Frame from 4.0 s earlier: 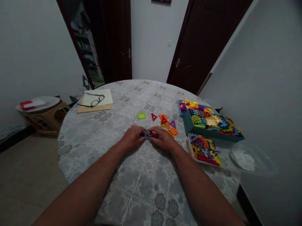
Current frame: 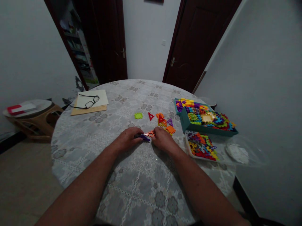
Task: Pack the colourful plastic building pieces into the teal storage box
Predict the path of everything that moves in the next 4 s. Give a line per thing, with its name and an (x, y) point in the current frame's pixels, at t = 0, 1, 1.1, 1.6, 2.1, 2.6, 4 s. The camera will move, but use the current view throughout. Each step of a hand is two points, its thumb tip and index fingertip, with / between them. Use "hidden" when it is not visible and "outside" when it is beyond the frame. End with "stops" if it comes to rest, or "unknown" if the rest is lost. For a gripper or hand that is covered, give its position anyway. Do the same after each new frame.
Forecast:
yellow triangle piece: hidden hidden hidden hidden (163, 126) (158, 134) (153, 135)
right hand: (154, 136)/(153, 134) (166, 131)/(167, 127) (167, 131)/(167, 128) (161, 130)/(160, 127) (162, 129)/(163, 128) (159, 131)/(157, 131) (157, 139)/(158, 136)

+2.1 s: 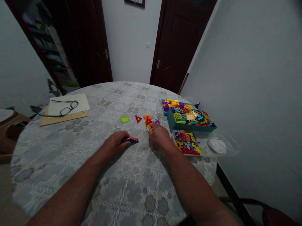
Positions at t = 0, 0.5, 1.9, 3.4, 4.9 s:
yellow triangle piece: (151, 128) (146, 137) (141, 138) (135, 140) (132, 138)
red triangle piece: (149, 121) (149, 121) (149, 121) (140, 131) (136, 137)
right hand: (150, 131)/(151, 130) (147, 134)/(145, 134) (145, 142)/(146, 139) (142, 135)/(140, 131) (138, 141)/(130, 136)

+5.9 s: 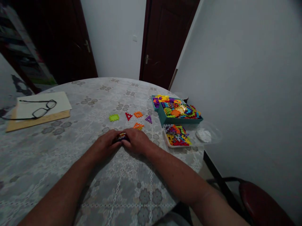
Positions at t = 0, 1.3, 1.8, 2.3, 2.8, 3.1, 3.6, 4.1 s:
stack of purple and grey triangle pieces: (122, 137) (173, 137) hidden hidden hidden hidden hidden hidden
orange triangle piece: (138, 126) (138, 126) (138, 126) (138, 126) (126, 131) (121, 131) (125, 131) (124, 132)
yellow triangle piece: hidden (137, 131) (137, 131) (137, 131) (134, 134) (132, 136) (130, 139) (127, 136)
right hand: (122, 141)/(122, 136) (174, 134)/(176, 130) unknown

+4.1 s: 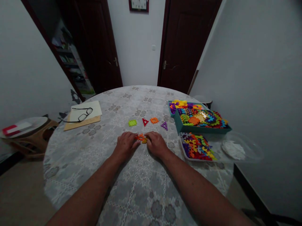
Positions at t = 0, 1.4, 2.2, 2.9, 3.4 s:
purple triangle piece: (164, 126) (164, 123) (149, 133) (140, 138) (140, 136)
right hand: (148, 140)/(144, 137) (155, 133)/(155, 126) (150, 135)/(148, 134) (144, 140)/(140, 138) (142, 138)/(137, 137)

